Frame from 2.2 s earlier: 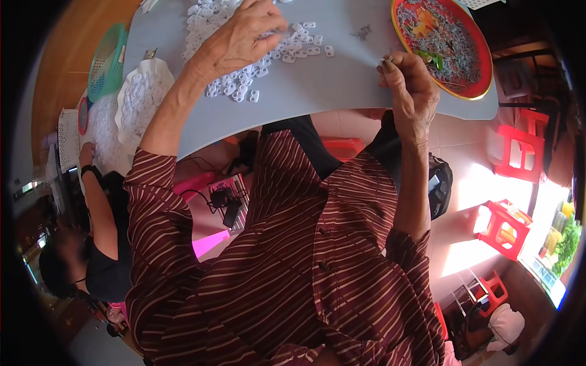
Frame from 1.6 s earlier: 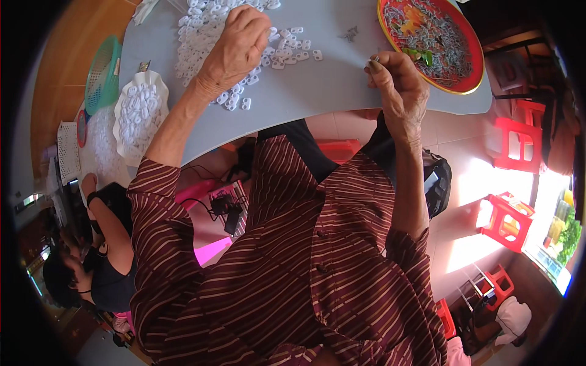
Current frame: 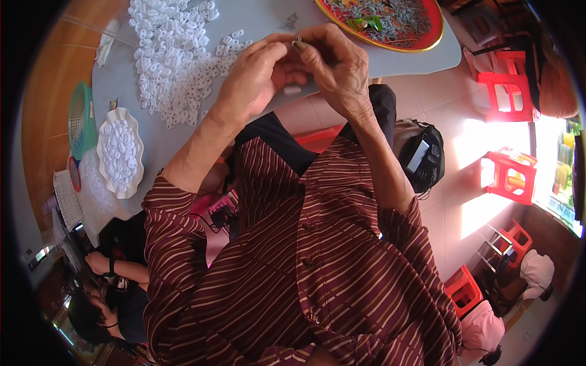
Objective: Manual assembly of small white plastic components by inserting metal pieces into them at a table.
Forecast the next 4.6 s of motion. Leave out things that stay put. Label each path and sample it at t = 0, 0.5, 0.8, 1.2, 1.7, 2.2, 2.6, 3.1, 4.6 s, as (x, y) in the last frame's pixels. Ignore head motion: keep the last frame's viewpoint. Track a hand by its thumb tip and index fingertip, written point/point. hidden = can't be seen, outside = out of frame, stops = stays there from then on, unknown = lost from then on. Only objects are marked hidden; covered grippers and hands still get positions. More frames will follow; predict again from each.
left hand: (286, 44)/(305, 44) (250, 98)/(253, 96) (175, 50)/(175, 43) (203, 24)/(206, 16) (234, 25)/(232, 21) (288, 40)/(298, 34) (290, 40)/(295, 30) (293, 39)/(295, 23) (293, 25)/(296, 9)
right hand: (301, 46)/(306, 41) (321, 37)/(319, 31) (317, 43)/(318, 38) (314, 42)/(316, 38) (312, 44)/(315, 39) (313, 40)/(313, 37) (310, 42)/(310, 36) (308, 47)/(312, 40) (306, 47)/(315, 30)

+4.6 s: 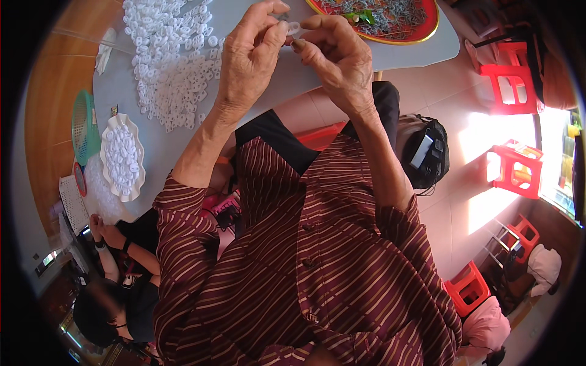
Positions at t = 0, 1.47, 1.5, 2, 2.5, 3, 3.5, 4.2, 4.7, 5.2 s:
white oval plastic cap: (292, 28) (293, 39) (292, 39) (296, 39) (298, 38) (298, 42) (300, 46) stops
left hand: (284, 25)/(287, 9) (288, 33)/(285, 35) (288, 33)/(285, 35) (289, 37)/(286, 39) (290, 35)/(287, 39) (287, 36)/(288, 37) (288, 39)/(286, 38) (290, 40)/(287, 49) stops
right hand: (299, 47)/(306, 29) (290, 57)/(300, 30) (290, 57)/(301, 31) (295, 53)/(298, 32) (299, 52)/(301, 30) (294, 53)/(300, 38) (294, 55)/(305, 44) (292, 59)/(304, 47) (293, 61)/(305, 46) (294, 59)/(301, 44)

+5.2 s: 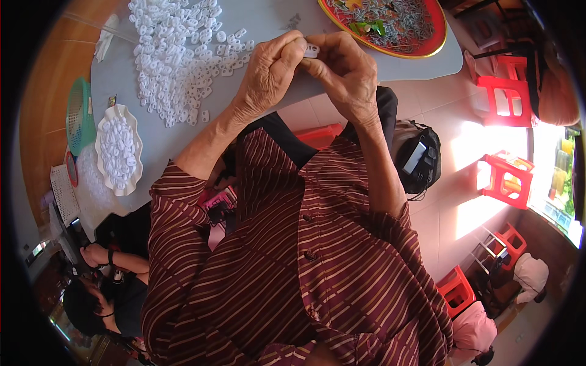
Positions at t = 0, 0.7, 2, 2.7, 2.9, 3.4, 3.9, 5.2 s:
left hand: (302, 40)/(297, 49) (308, 56)/(309, 56) (316, 93)/(312, 95) (292, 87)/(289, 90) (287, 85)/(283, 90) (287, 85)/(288, 91) (249, 42)/(256, 45) (295, 82)/(291, 79)
right hand: (305, 60)/(313, 46) (323, 47)/(321, 44) (263, 15)/(264, 14) (228, 27)/(228, 29) (235, 17)/(235, 17) (250, 23)/(251, 20) (265, 35)/(261, 40) (309, 5)/(310, 6)

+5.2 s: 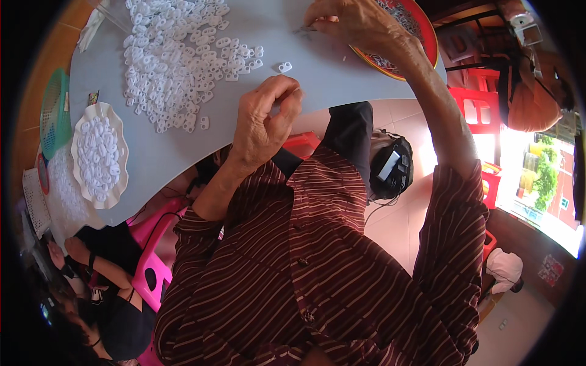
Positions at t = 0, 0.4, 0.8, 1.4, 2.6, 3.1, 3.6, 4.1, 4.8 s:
white plastic base with holes: hidden hidden hidden (303, 84) (311, 79) (309, 78) (309, 79) (313, 82) (313, 76)
left hand: (297, 96)/(293, 93) (298, 94)/(295, 93) (299, 95)/(295, 94) (300, 81)/(300, 87) (310, 78)/(309, 81) (310, 80)/(308, 80) (310, 81)/(307, 82) (312, 85)/(311, 86) (313, 82)/(312, 83)
right hand: (321, 22)/(320, 22) (338, 38)/(344, 39) (332, 46)/(340, 44) (313, 70)/(308, 71) (314, 70)/(313, 70) (316, 68)/(312, 70) (314, 60)/(314, 71) (314, 68)/(314, 72) (323, 60)/(318, 72)

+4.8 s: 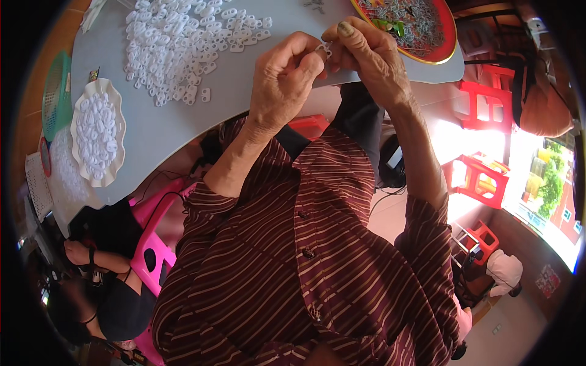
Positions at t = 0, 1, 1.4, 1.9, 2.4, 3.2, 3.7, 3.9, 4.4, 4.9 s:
white plastic base with holes: (325, 49) (325, 44) hidden hidden hidden hidden hidden hidden (322, 35) (319, 34)
white oval plastic cap: hidden hidden hidden hidden hidden outside outside outside (335, 6) (338, 16)
left hand: (325, 55)/(324, 57) (247, 22)/(249, 16) outside outside outside outside outside outside (318, 3)/(313, 22) (324, 9)/(308, 27)
right hand: (336, 32)/(330, 46) (329, 38)/(325, 42) (324, 40)/(322, 42) (323, 41)/(322, 42) (324, 41)/(322, 43) (323, 41)/(322, 43) (321, 43)/(320, 42) (321, 41)/(319, 40) (329, 32)/(330, 20) (329, 33)/(335, 17)

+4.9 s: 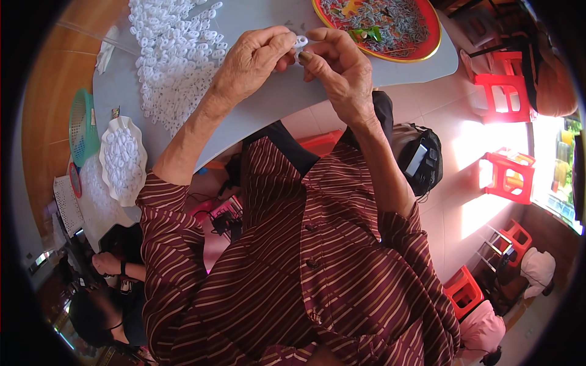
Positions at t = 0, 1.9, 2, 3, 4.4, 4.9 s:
white oval plastic cap: (300, 41) (300, 66) (301, 66) hidden hidden hidden
left hand: (294, 34)/(289, 53) (292, 61)/(293, 60) (293, 61)/(293, 61) (251, 20)/(265, 45) (176, 46)/(194, 55) (220, 43)/(237, 62)
right hand: (306, 56)/(311, 38) (291, 76)/(303, 63) (292, 76)/(303, 63) outside (247, 33)/(242, 29) (283, 50)/(279, 46)

